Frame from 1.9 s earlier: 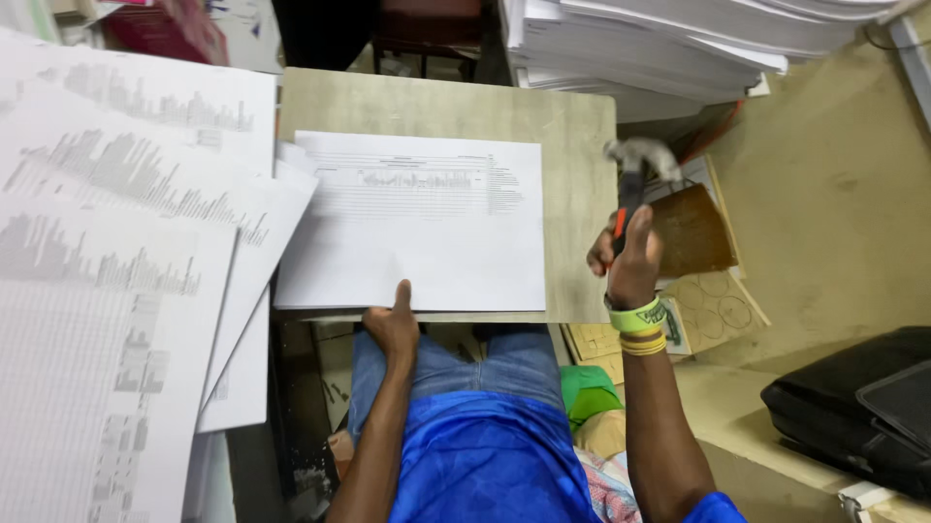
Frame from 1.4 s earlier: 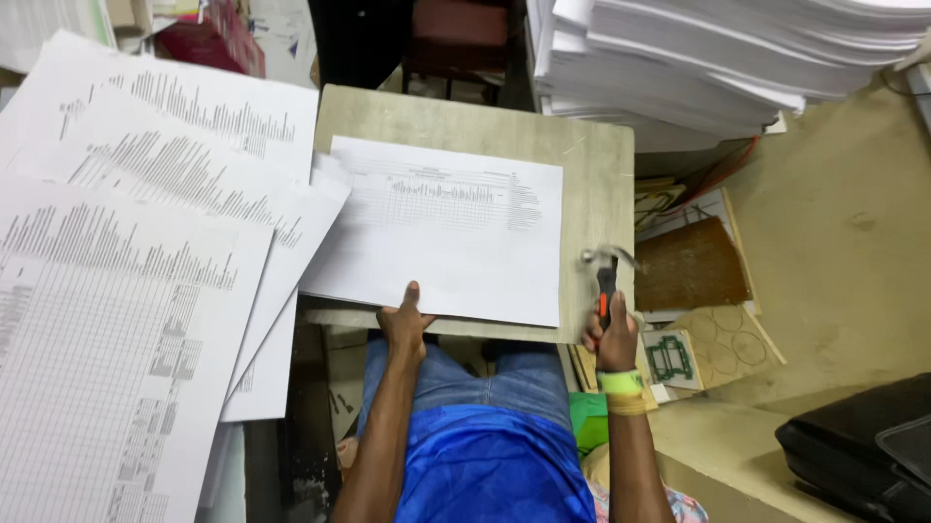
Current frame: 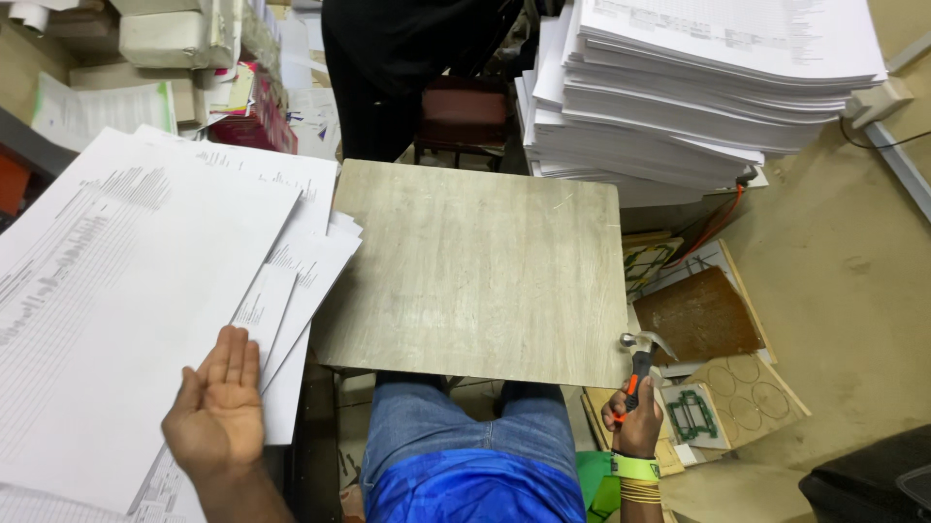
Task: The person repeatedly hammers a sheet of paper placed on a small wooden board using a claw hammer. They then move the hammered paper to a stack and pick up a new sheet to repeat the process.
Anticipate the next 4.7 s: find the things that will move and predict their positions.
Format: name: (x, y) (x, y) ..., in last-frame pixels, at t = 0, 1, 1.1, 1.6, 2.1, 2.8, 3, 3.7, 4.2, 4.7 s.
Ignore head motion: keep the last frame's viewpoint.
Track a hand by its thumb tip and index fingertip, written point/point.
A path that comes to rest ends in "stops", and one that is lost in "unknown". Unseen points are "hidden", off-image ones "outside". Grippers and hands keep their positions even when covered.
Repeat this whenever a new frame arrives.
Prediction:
claw hammer with black and orange handle: (639, 372) (670, 410) (668, 394) (627, 338) (576, 338) (587, 349) (621, 363) (623, 371) (705, 334) (702, 412)
printed paper form: (124, 312) (209, 286) stops
printed paper form: (727, 26) (727, 26) (735, 27) (728, 24) (662, 41) (584, 18) (458, 48) (495, 260) (477, 271) (475, 271)
left hand: (187, 374)/(222, 343) (623, 59)/(601, 38) (581, 19)/(601, 34) (604, 20)/(604, 38) (631, 92)/(668, 65) outside (462, 124)/(455, 137) (431, 288)/(432, 289) (411, 313)/(391, 318) (410, 324)/(397, 329)
right hand: (652, 377)/(624, 388) (681, 425)/(647, 434) (679, 409)/(646, 418) (641, 350)/(607, 362) (591, 341)/(565, 356) (600, 353)/(573, 368) (633, 369)/(605, 377) (637, 379)/(608, 389) (716, 362)/(668, 364) (693, 429)/(663, 399)

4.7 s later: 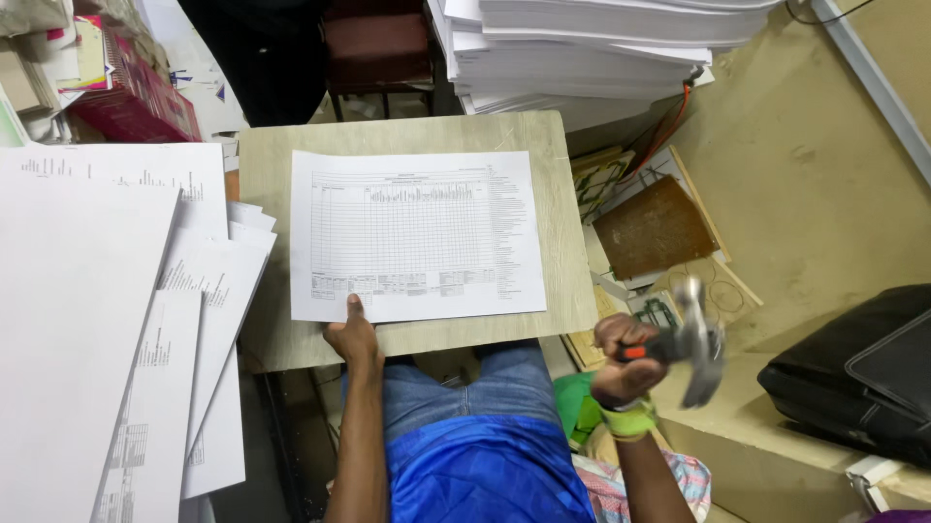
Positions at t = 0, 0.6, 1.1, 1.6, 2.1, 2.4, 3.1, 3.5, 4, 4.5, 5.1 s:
claw hammer with black and orange handle: (669, 347) (575, 275) (584, 258) (624, 168) (628, 146) (570, 177) (559, 190) (556, 198) (557, 257) (600, 234) (553, 296)
printed paper form: (416, 235) (417, 235) (415, 254) (415, 242) (412, 243) (414, 244) (414, 243) (416, 254) (407, 247) (401, 248) (397, 244)
left hand: (359, 304)/(347, 311) (355, 290)/(344, 305) (361, 305)/(349, 319) (357, 314)/(351, 320) (357, 313)/(347, 323) (357, 301)/(344, 323) (361, 314)/(349, 326) (353, 314)/(345, 326) (350, 313)/(338, 335) (339, 321)/(332, 344) (337, 321)/(331, 339)
right hand: (662, 368)/(629, 339) (590, 283)/(576, 324) (600, 247)/(581, 270) (651, 189)/(604, 209) (639, 173)/(592, 185) (590, 185)/(565, 219) (574, 185)/(559, 222) (563, 204)/(560, 235) (568, 266)/(557, 293) (618, 244)/(584, 271) (559, 300)/(550, 330)

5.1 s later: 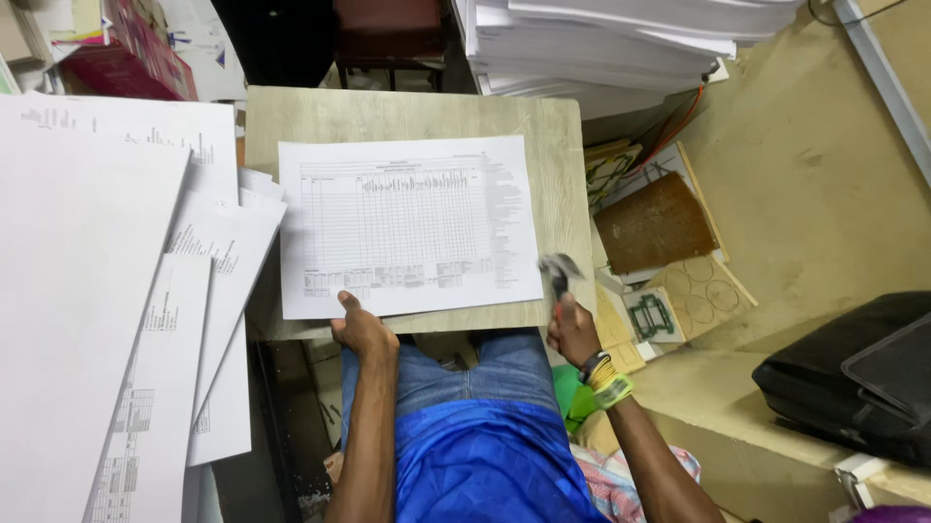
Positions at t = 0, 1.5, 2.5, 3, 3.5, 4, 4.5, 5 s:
claw hammer with black and orange handle: (561, 288) (588, 153) (575, 232) (549, 283) (616, 219) (561, 171) (604, 283) (610, 281)
printed paper form: (409, 225) (410, 228) (410, 227) (403, 229) (408, 229) (409, 227) (467, 168) (4, 229)
left hand: (343, 298)/(335, 317) (344, 299)/(335, 315) (344, 298)/(332, 318) (338, 301)/(324, 319) (342, 301)/(328, 316) (347, 291)/(332, 313) (448, 202)/(421, 203) (14, 435)/(17, 472)
right hand: (568, 292)/(556, 322) (608, 169)/(571, 191) (589, 243)/(562, 270) (563, 287)/(552, 324) (633, 236)/(591, 253) (567, 181)/(549, 210) (626, 286)/(595, 303) (624, 282)/(598, 298)

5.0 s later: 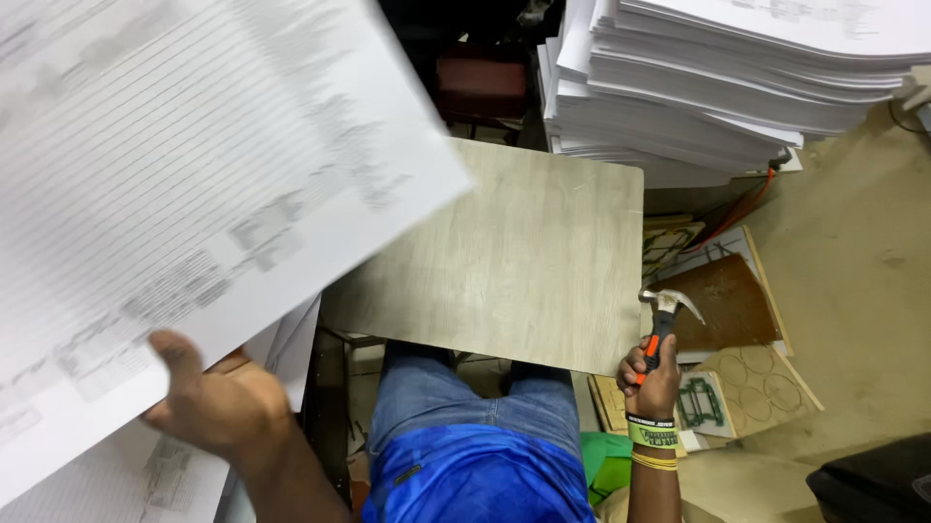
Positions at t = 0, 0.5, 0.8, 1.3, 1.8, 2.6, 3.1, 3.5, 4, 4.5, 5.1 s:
claw hammer with black and orange handle: (659, 331) (642, 331) (631, 331) (629, 337) (632, 335) (672, 397) (659, 397) (677, 386) (623, 368) (611, 376) (631, 331)
printed paper form: (182, 189) (77, 334) (110, 319) (153, 301) (206, 268) stops
printed paper form: (793, 20) (793, 20) (793, 20) (793, 20) (793, 20) (762, 1) outside (500, 246) (485, 252) (489, 247) (490, 240)
left hand: (161, 331)/(144, 369) (119, 411)/(182, 369) (153, 420)/(201, 377) (238, 370)/(264, 340) (506, 189)/(505, 187) (654, 29)/outside outside (458, 290)/(453, 291) (416, 278)/(408, 285) (419, 270)/(413, 273) (446, 296)/(431, 298)
right hand: (674, 335)/(645, 347) (654, 334)/(628, 348) (641, 334)/(618, 349) (637, 340)/(615, 355) (638, 339)/(615, 354) (674, 406)/(653, 418) (660, 405)/(638, 416) (676, 393)/(657, 403) (625, 379)/(606, 384) (613, 386)/(595, 395) (625, 342)/(611, 348)

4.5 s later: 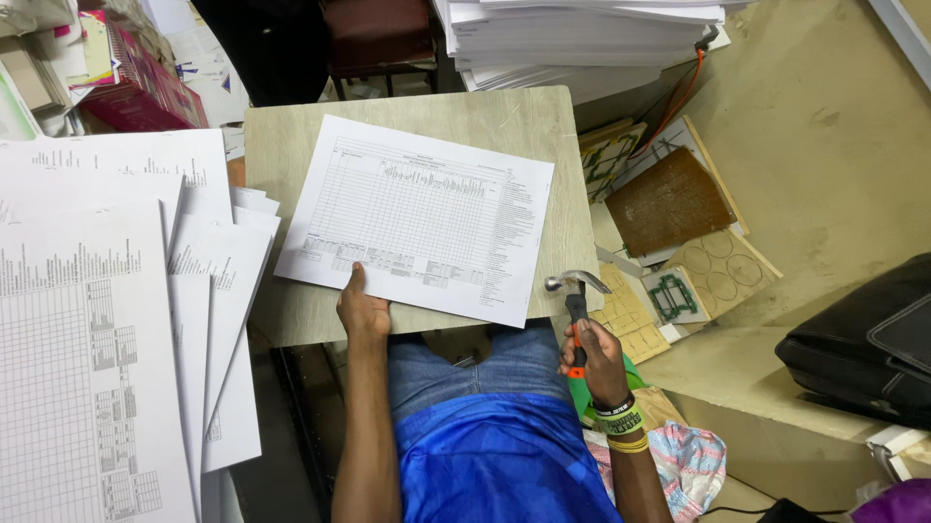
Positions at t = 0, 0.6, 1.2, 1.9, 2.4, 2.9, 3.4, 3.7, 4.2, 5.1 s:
claw hammer with black and orange handle: (577, 312) (586, 265) (611, 245) (589, 258) (638, 196) (617, 207) (541, 235) (631, 148) (646, 165) (663, 221)
printed paper form: (419, 218) (420, 209) (415, 213) (407, 213) (400, 227) (394, 232) (399, 230) (406, 242) (413, 248) (414, 247)
left hand: (357, 259)/(354, 262) (394, 277)/(381, 282) (389, 286)/(374, 287) (382, 286)/(372, 291) (374, 297)/(360, 299) (370, 306)/(357, 308) (374, 305)/(364, 307) (380, 308)/(370, 313) (387, 317)/(376, 323) (387, 308)/(370, 309)
right hand: (581, 322)/(566, 334) (583, 278)/(570, 286) (623, 264)/(597, 280) (604, 264)/(588, 294) (661, 210)/(616, 235) (631, 225)/(591, 233) (552, 239)/(539, 271) (648, 169)/(606, 181) (652, 187)/(615, 191) (674, 247)/(626, 243)

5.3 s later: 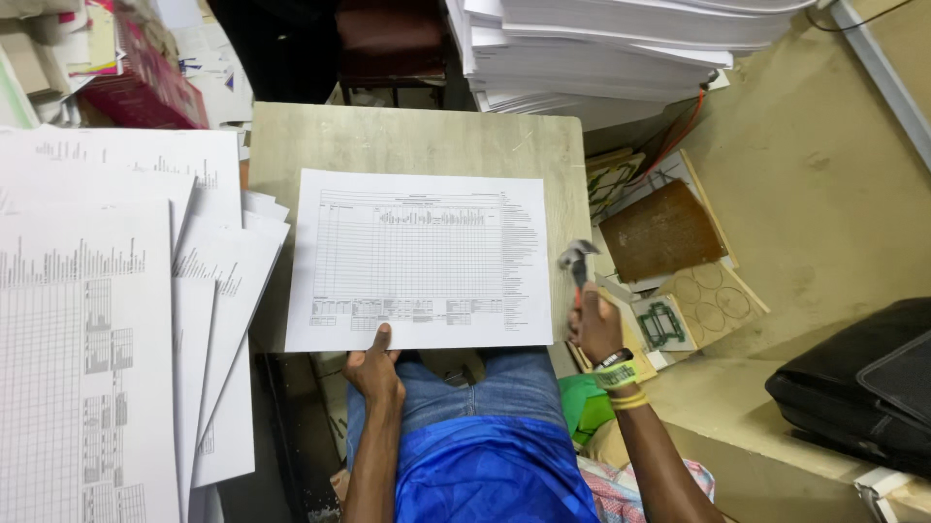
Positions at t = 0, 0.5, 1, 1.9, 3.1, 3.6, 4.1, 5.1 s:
claw hammer with black and orange handle: (579, 276) (647, 274) (612, 359) (636, 208) (636, 343) (637, 342) (589, 315) (580, 319)
printed paper form: (422, 260) (417, 255) (420, 253) (419, 256) (415, 255) (444, 199) outside outside
left hand: (389, 321)/(372, 320) (382, 320)/(366, 319) (386, 317)/(371, 317) (388, 321)/(371, 322) (383, 315)/(370, 318) (433, 199)/(398, 172) outside (189, 246)/(182, 223)
right hand: (592, 285)/(574, 313) (664, 301)/(623, 315) (609, 375)/(589, 374) (630, 222)/(597, 223) (613, 332)/(585, 353) (647, 347)/(621, 365) (601, 318)/(574, 341) (590, 328)/(570, 355)

